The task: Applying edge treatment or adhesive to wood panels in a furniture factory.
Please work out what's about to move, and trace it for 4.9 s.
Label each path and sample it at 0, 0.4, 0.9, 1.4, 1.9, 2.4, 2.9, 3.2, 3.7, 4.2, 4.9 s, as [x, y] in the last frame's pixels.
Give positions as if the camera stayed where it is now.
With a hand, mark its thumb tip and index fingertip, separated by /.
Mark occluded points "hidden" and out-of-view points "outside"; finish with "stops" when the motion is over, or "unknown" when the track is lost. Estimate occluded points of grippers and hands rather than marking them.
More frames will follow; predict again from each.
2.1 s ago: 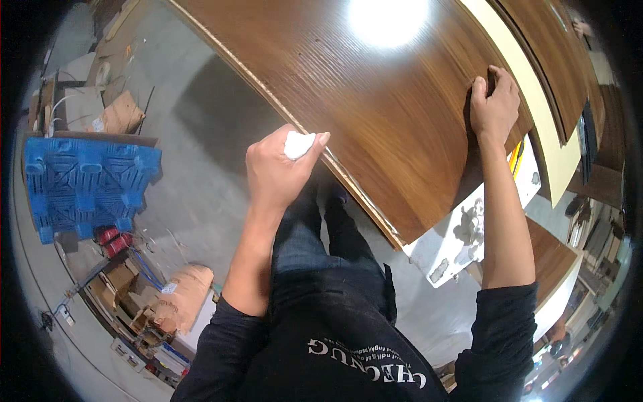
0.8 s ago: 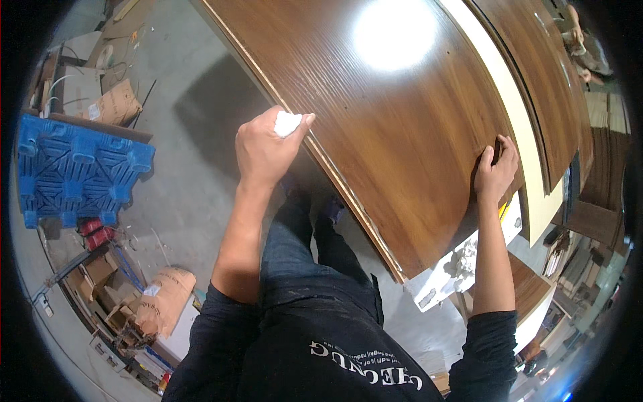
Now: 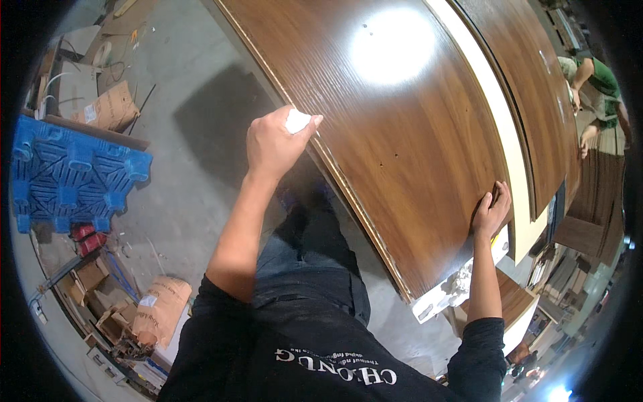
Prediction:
white glue squeeze applicator: [297, 121] [281, 99] [265, 79] [247, 57] [234, 32] [220, 15] [213, 2] outside outside outside outside
left hand: [322, 119]/[298, 128] [306, 95]/[283, 108] [286, 73]/[265, 86] [268, 49]/[252, 63] [251, 24]/[238, 39] [236, 6]/[224, 20] outside/[218, 7] outside/[212, 1] outside outside outside
right hand: [490, 193]/[499, 182] [489, 197]/[498, 186] [489, 201]/[500, 189] [460, 144]/[479, 129] [367, 68]/[389, 39] [344, 43]/[366, 19] [361, 46]/[382, 28] [365, 49]/[384, 31] [367, 49]/[384, 31] [369, 50]/[386, 34] [359, 50]/[373, 33]

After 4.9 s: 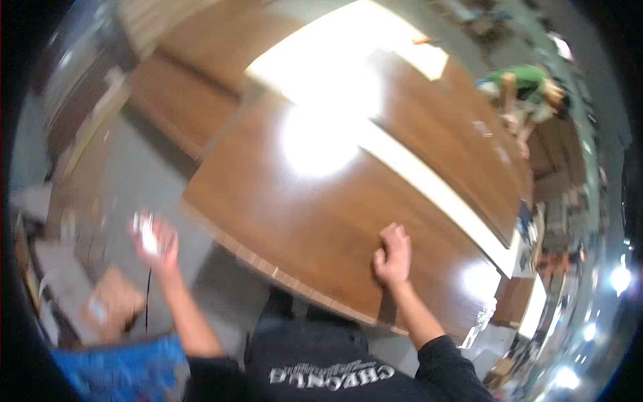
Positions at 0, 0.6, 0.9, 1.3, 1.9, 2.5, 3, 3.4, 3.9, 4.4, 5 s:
white glue squeeze applicator: [149, 236] [370, 307] [430, 324] [462, 331] [373, 385] [377, 387] [439, 361] [444, 354] stops
left hand: [134, 224]/[146, 216] [347, 322]/[374, 305] [409, 329]/[414, 336] [473, 316]/[477, 320] [363, 387]/[371, 377] [365, 389]/[377, 382] [443, 356]/[436, 346] [450, 355]/[443, 344] [450, 353]/[448, 346] stops
right hand: [378, 253]/[381, 234] [369, 272]/[378, 249] [429, 316]/[435, 304] [396, 396]/[402, 398] [467, 339]/[468, 334] [459, 289]/[463, 282] [465, 269]/[465, 263] [468, 265]/[468, 260] unknown

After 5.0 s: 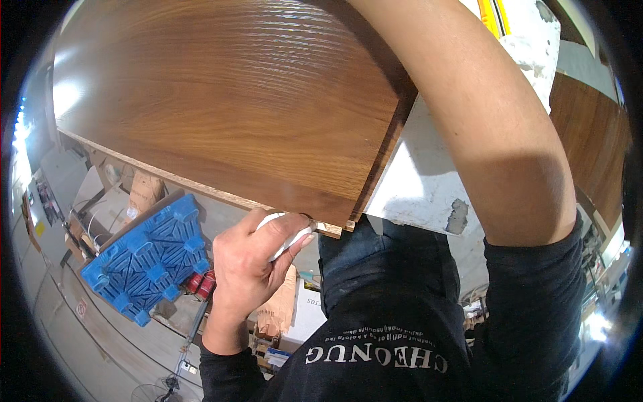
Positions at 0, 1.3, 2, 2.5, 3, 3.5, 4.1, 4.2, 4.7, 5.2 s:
white glue squeeze applicator: [288, 233] [228, 221] [207, 216] [198, 206] [190, 194] [184, 181] [167, 170] [159, 168] [150, 163] [137, 158]
left hand: [303, 237]/[299, 223] [245, 215]/[236, 206] [225, 205]/[216, 197] [209, 198]/[201, 193] [200, 185]/[191, 181] [195, 173]/[186, 172] [177, 160]/[170, 164] [169, 160]/[163, 162] [156, 156]/[151, 157] [144, 149]/[138, 153]

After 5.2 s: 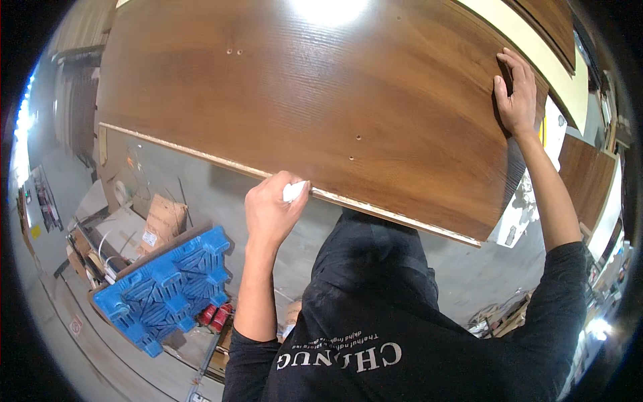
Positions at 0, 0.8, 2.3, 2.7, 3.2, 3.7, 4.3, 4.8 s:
white glue squeeze applicator: [293, 191] [259, 178] [192, 157] [185, 149] [168, 142] [147, 137] [126, 131] [117, 128]
left hand: [306, 183]/[295, 185] [271, 174]/[264, 172] [201, 153]/[194, 152] [192, 145]/[187, 145] [175, 140]/[169, 140] [153, 133]/[148, 135] [131, 127]/[128, 129] [121, 125]/[118, 127]
right hand: [501, 76]/[503, 56] [504, 79]/[505, 60] [295, 13]/outside [307, 12]/outside [324, 6]/outside [333, 8]/outside [348, 11]/outside [356, 14]/outside

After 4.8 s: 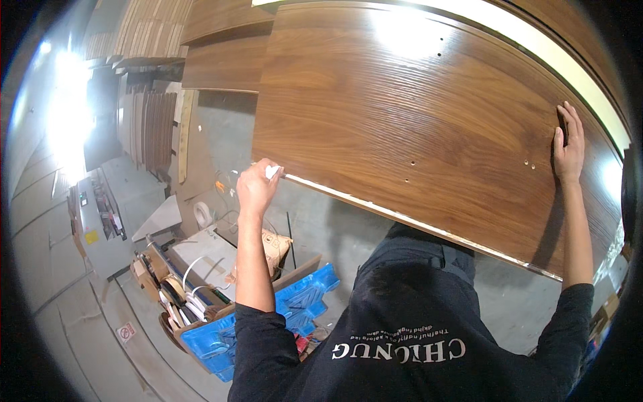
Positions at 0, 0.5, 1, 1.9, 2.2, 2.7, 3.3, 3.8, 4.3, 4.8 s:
white glue squeeze applicator: [272, 172] [254, 166] [228, 179] [238, 186] [243, 166] [250, 159] [222, 176] [325, 221] [539, 229] [596, 259]
left hand: [280, 169]/[273, 170] [261, 165]/[254, 164] [228, 170]/[218, 165] [250, 163]/[247, 166] [258, 157]/[252, 158] [262, 158]/[255, 157] [227, 159]/[221, 161] [310, 165]/[326, 154] [497, 172]/[503, 149] [568, 237]/[565, 235]
right hand: [562, 128]/[562, 107] [563, 129]/[563, 109] [558, 118]/[558, 99] [558, 124]/[561, 108] [560, 128]/[562, 112] [561, 128]/[564, 113] [558, 125]/[562, 108] [517, 109]/[523, 95] [508, 188]/[509, 167] [579, 222]/[583, 206]

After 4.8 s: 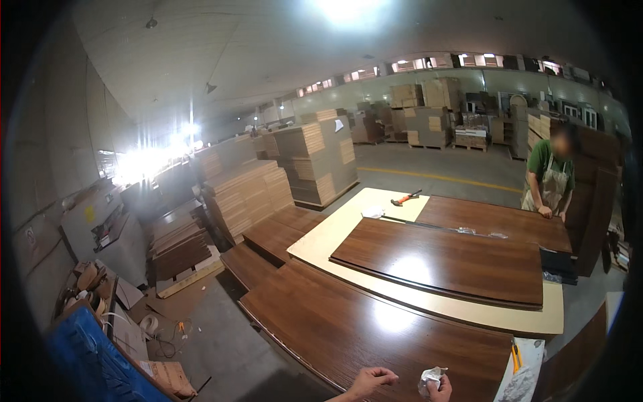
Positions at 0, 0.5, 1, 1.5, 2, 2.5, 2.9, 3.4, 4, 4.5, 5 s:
white glue squeeze applicator: [432, 380] [418, 380] [386, 388] [387, 383] outside hidden hidden hidden outside stops
left hand: [394, 374]/[396, 378] [379, 382]/[383, 382] [339, 396]/[344, 397] [326, 388]/[325, 389] [379, 398]/[377, 400] outside outside outside outside outside outside
right hand: [428, 380]/[433, 371] [415, 384]/[418, 378] [384, 388]/[392, 379] [385, 388]/[400, 373] outside outside outside/[510, 401] outside outside outside outside

